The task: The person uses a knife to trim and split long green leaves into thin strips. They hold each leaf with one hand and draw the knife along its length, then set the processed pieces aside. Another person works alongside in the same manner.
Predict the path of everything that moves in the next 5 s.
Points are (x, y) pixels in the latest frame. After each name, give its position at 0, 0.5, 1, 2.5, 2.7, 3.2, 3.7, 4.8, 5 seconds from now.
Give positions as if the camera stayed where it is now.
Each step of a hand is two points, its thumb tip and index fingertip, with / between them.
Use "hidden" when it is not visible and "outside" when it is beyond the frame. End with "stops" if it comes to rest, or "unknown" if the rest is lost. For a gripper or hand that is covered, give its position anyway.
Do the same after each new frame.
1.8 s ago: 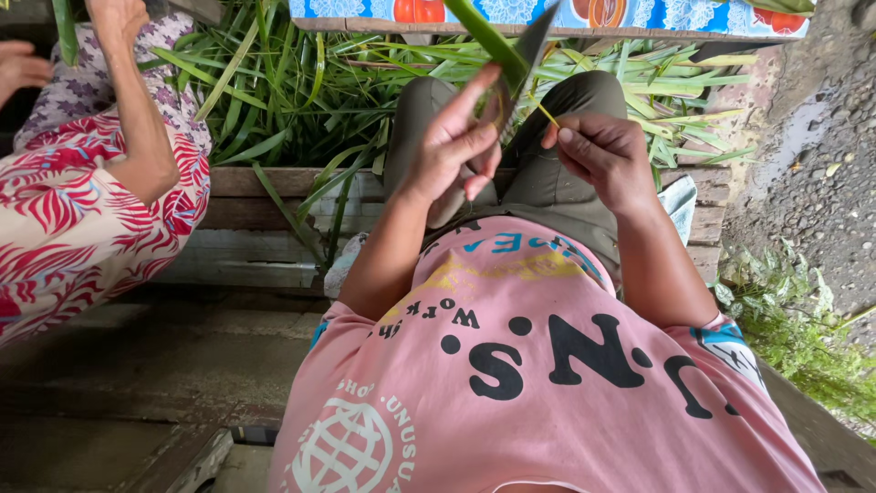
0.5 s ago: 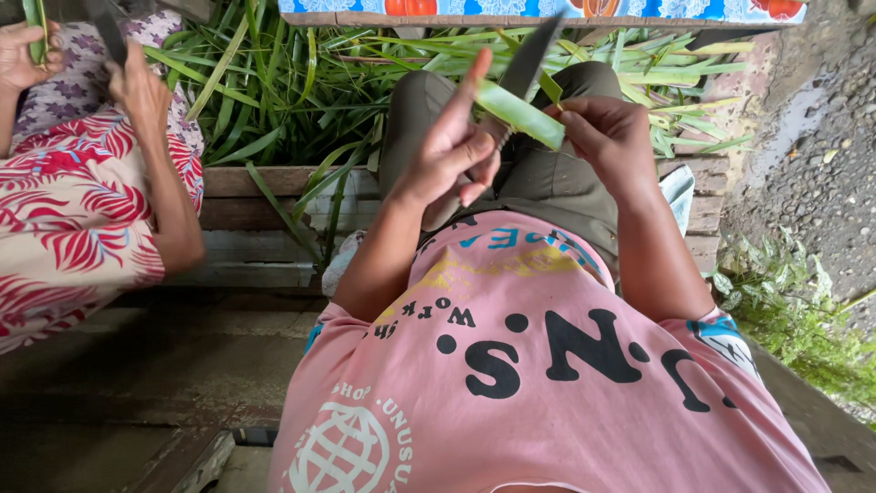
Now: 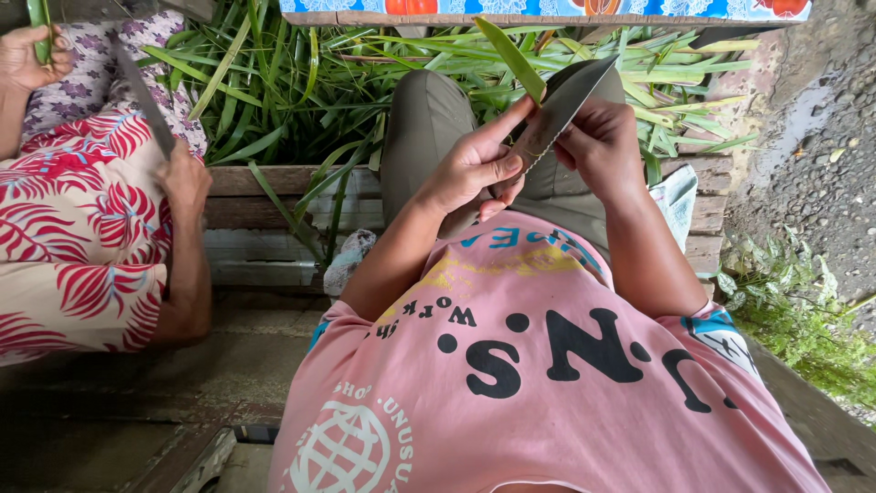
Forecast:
knife with serrated back: (537, 134) (494, 95) (491, 91) (522, 131) (536, 142) (518, 123) (496, 107) (510, 113) (428, 87)
green palm leaf with yellow midrib: (531, 82) (517, 90) (517, 94) (533, 77) (520, 81) (513, 83) (532, 92) (520, 90) (523, 111)
left hand: (520, 161)/(529, 97) (491, 117)/(470, 44) (489, 112)/(469, 39) (513, 157)/(509, 83) (529, 163)/(533, 93) (509, 146)/(512, 83) (495, 132)/(481, 54) (501, 129)/(501, 64) (434, 83)/(411, 26)
right hand: (547, 121)/(537, 127) (544, 124)/(530, 128) (552, 126)/(540, 126) (563, 112)/(549, 120) (551, 111)/(547, 133) (554, 122)/(544, 128) (565, 132)/(553, 139) (556, 131)/(546, 142) (564, 144)/(556, 155)

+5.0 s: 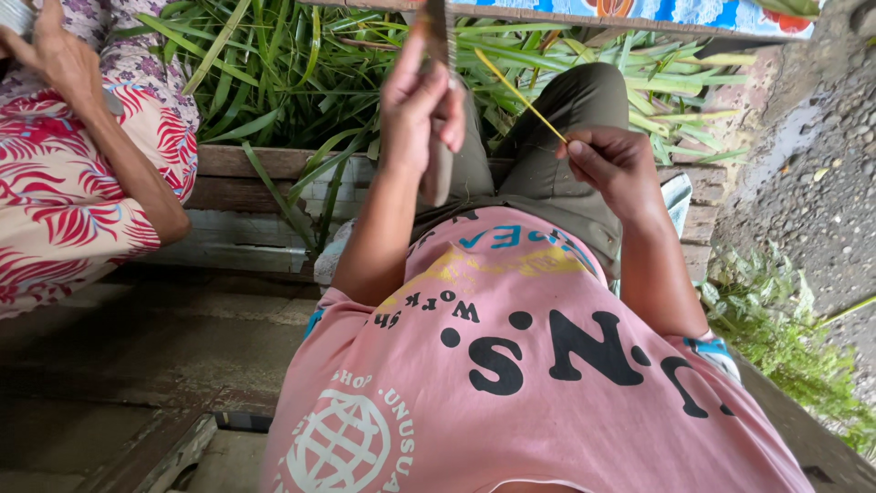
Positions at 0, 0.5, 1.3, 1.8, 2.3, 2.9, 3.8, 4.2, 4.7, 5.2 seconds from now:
knife with serrated back: (438, 75) (559, 102) (624, 21) outside (639, 6) (684, 126) (556, 129) (512, 98) (489, 108) (478, 105)
green palm leaf with yellow midrib: (531, 107) (551, 110) (670, 1) (597, 57) (388, 129) (327, 49) hidden hidden hidden hidden
left hand: (445, 71)/(425, 11) (544, 147)/(530, 75) (511, 127)/(490, 144) (560, 171)/(569, 179) (393, 134)/(401, 122) (307, 27)/(332, 43) (547, 161)/(547, 136) (510, 123)/(508, 125) (492, 134)/(485, 130) (478, 123)/(473, 127)
right hand: (570, 143)/(561, 154) (554, 109)/(543, 116) outside outside (681, 4)/outside (709, 132)/(739, 90) (554, 121)/(549, 96) (624, 46)/(628, 17) unknown

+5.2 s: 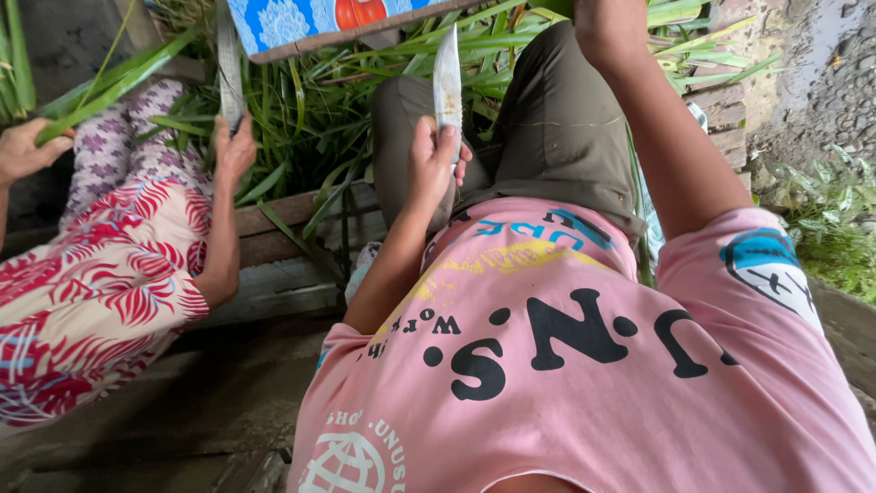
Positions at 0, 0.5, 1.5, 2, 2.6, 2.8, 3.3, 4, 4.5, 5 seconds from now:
knife with serrated back: (448, 112) (502, 120) (516, 158) (506, 160) (510, 147) (478, 112) (496, 132) (498, 125) (455, 101) (475, 91)
long green palm leaf: hidden (536, 88) (498, 99) (496, 96) (488, 96) (482, 111) (495, 86) (478, 91) (469, 95) (486, 110)
left hand: (452, 129)/(450, 135) (499, 139)/(492, 129) (503, 178)/(507, 125) (490, 178)/(504, 127) (498, 168)/(499, 119) (473, 150)/(475, 106) (488, 160)/(495, 135) (487, 161)/(481, 103) (454, 130)/(448, 80) (476, 125)/(460, 72)

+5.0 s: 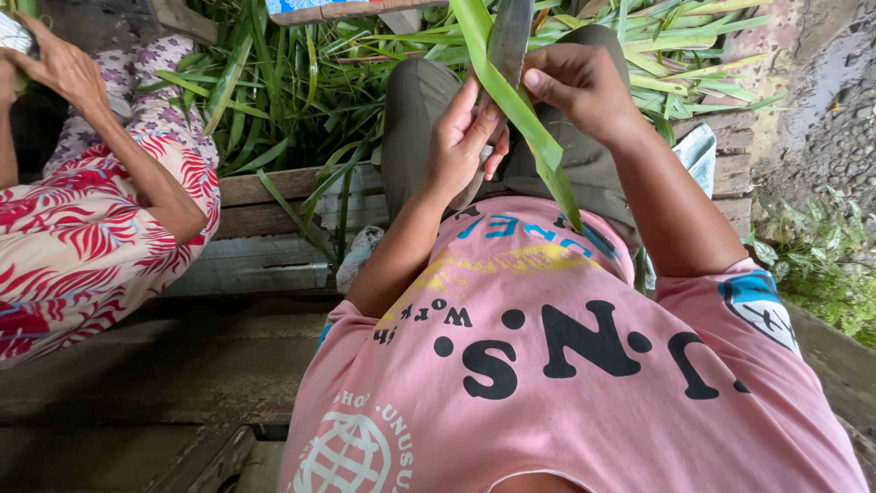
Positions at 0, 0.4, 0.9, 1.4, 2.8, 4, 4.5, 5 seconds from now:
knife with serrated back: (498, 75) (503, 67) (523, 73) (492, 49) (468, 45) (427, 19) (418, 20) (348, 39)
long green palm leaf: (506, 96) (488, 52) (506, 43) (517, 56) (529, 52) outside outside outside
left hand: (495, 109)/(485, 55) (500, 99)/(489, 52) (513, 104)/(510, 56) (490, 82)/(486, 40) (472, 66)/(451, 28) (435, 49)/(401, 3) (420, 56)/(392, 4) (352, 49)/(317, 22)
right hand: (525, 78)/(518, 78) (511, 64)/(498, 76) (525, 52)/(527, 73) (559, 80)/(558, 87) (547, 71)/(545, 74) (467, 19)/outside (444, 17)/(451, 25) outside

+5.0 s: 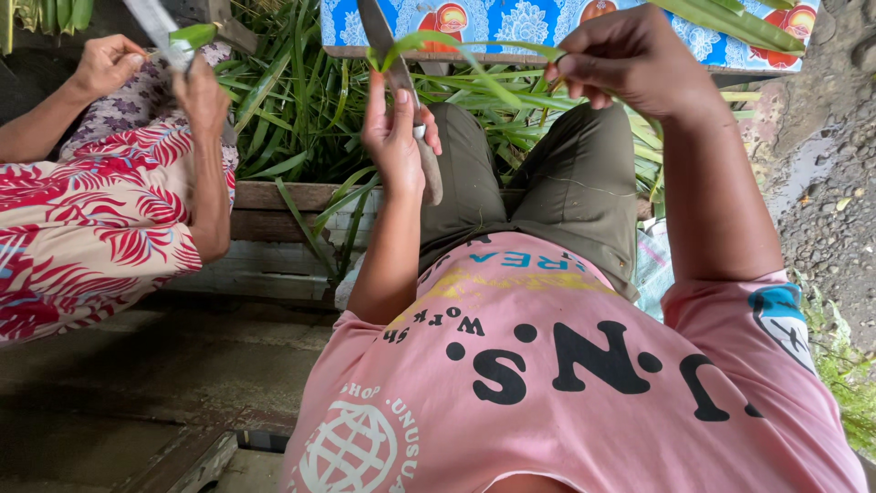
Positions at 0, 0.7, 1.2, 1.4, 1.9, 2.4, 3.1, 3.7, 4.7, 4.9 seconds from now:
knife with serrated back: (400, 85) (463, 154) (506, 120) (504, 96) (472, 88) (420, 78) (550, 145) (544, 150) (549, 138) (547, 135)
long green palm leaf: (527, 48) outside (557, 82) (539, 89) (582, 92) (447, 62) (444, 62) (401, 68) (502, 71) (502, 71)
left hand: (404, 95)/(374, 66) (460, 167)/(451, 133) (495, 146)/(491, 76) (496, 117)/(493, 64) (468, 106)/(443, 44) (424, 79)/(406, 31) (537, 161)/(536, 117) (533, 165)/(542, 126) (538, 153)/(547, 107) (538, 150)/(544, 105)
right hand: (557, 65)/(553, 72) outside (562, 83)/(563, 88) (548, 106)/(560, 116) (596, 115)/(611, 125) (605, 137)/(602, 144) (573, 135)/(572, 145) (573, 131)/(573, 151) (566, 122)/(557, 112) (567, 132)/(558, 132)

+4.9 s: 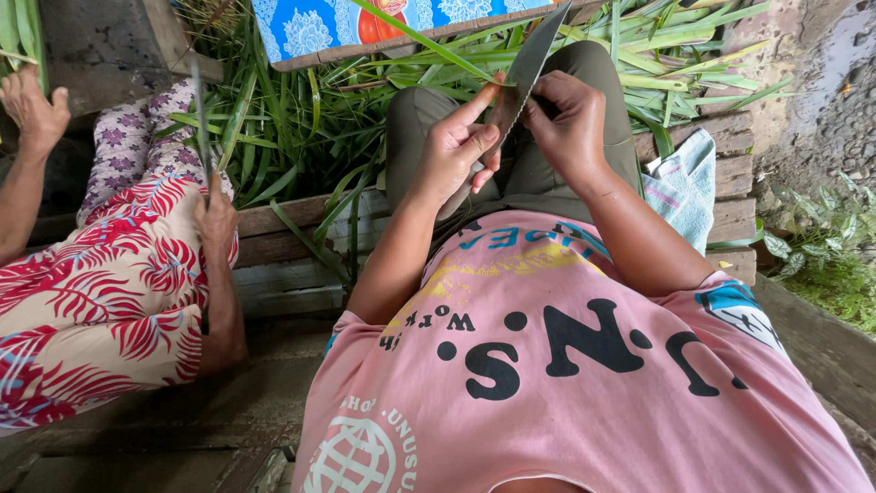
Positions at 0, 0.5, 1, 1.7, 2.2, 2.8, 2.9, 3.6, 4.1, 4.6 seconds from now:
knife with serrated back: (506, 110) (494, 93) (486, 97) (440, 82) (467, 86) (429, 67) (430, 65) (483, 79) (434, 76) (476, 79)
long green palm leaf: (445, 52) (459, 58) (459, 66) (448, 67) (471, 69) (462, 71) (462, 69) (498, 72) (471, 65) (485, 69)
left hand: (499, 128)/(497, 77) (489, 115)/(487, 70) (487, 121)/(488, 79) (442, 102)/(423, 48) (471, 110)/(445, 54) (438, 88)/(406, 38) (437, 86)/(404, 38) (486, 98)/(458, 45) (439, 83)/(405, 35) (480, 101)/(449, 49)
right hand: (530, 99)/(519, 102) (522, 95)/(521, 99) (513, 98)/(510, 92) (525, 103)/(519, 106) (505, 87)/(497, 84) (547, 87)/(550, 85) (556, 84)/(557, 83) (501, 48)/(509, 54) (544, 53)/(546, 53) (491, 49)/(498, 54)

